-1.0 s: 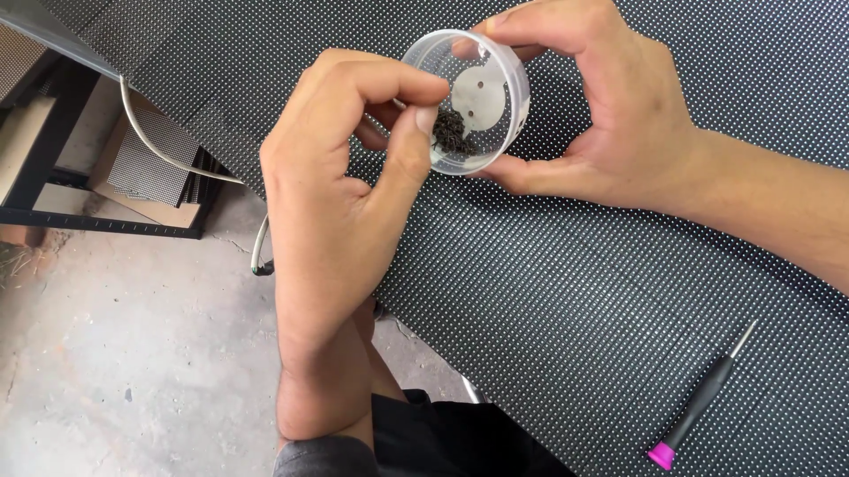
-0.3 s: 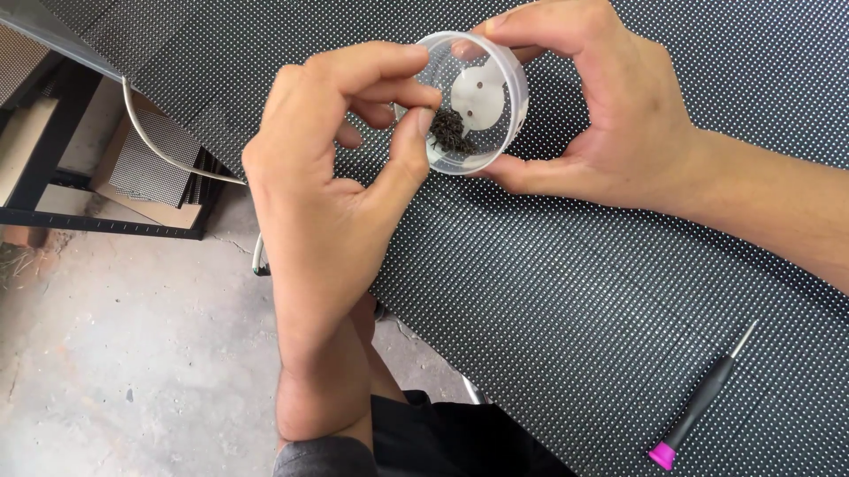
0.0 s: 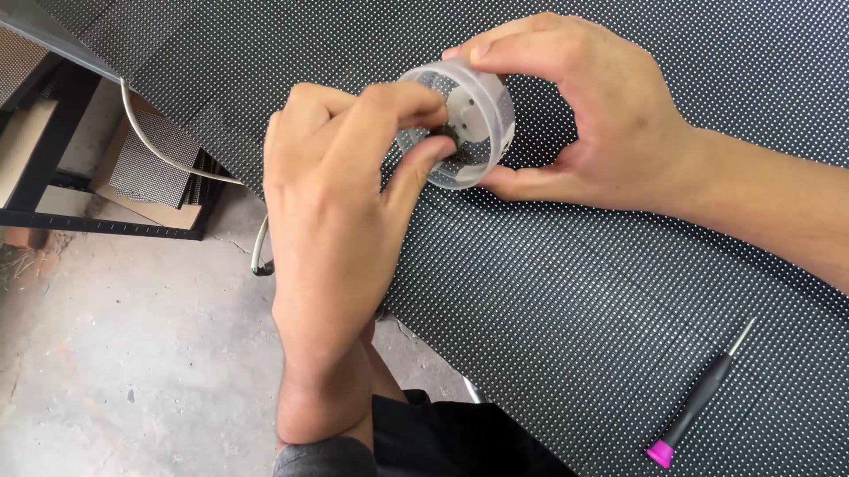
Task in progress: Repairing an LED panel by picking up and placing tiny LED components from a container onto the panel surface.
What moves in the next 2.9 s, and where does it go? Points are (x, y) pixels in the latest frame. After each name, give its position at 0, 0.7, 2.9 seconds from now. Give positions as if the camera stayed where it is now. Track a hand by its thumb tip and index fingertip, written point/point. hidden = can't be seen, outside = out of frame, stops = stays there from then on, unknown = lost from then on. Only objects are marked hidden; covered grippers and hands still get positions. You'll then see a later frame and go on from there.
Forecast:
clear plastic container of tiny dark components: (454, 125) (460, 119) (463, 71)
left hand: (447, 132)/(434, 106) (424, 90)/(402, 67) (463, 186)/(511, 165)
right hand: (454, 167)/(482, 54) (460, 165)/(491, 41) (470, 115)/(521, 84)

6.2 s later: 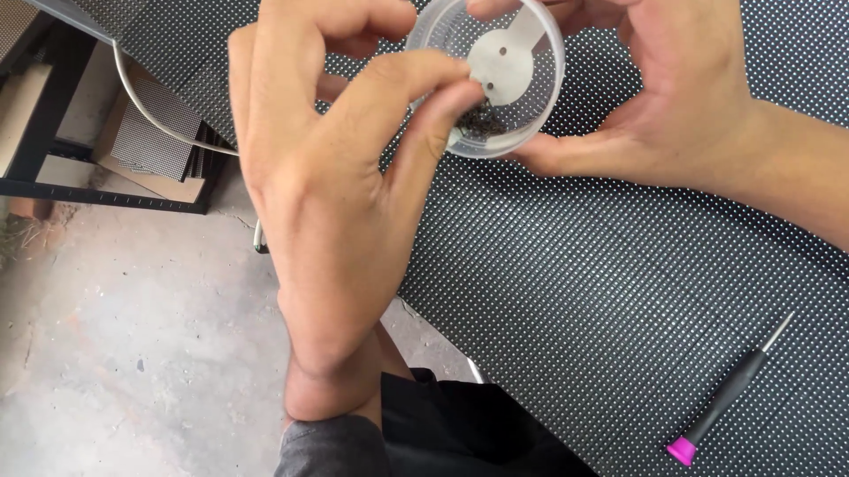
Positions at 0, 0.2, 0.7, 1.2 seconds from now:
left hand: (468, 55)/(461, 74) (445, 48)/(462, 43) (416, 92)/(443, 49) (416, 91)/(411, 74)
right hand: (479, 133)/(511, 1) (475, 138)/(512, 1) (490, 141)/outside (491, 147)/outside

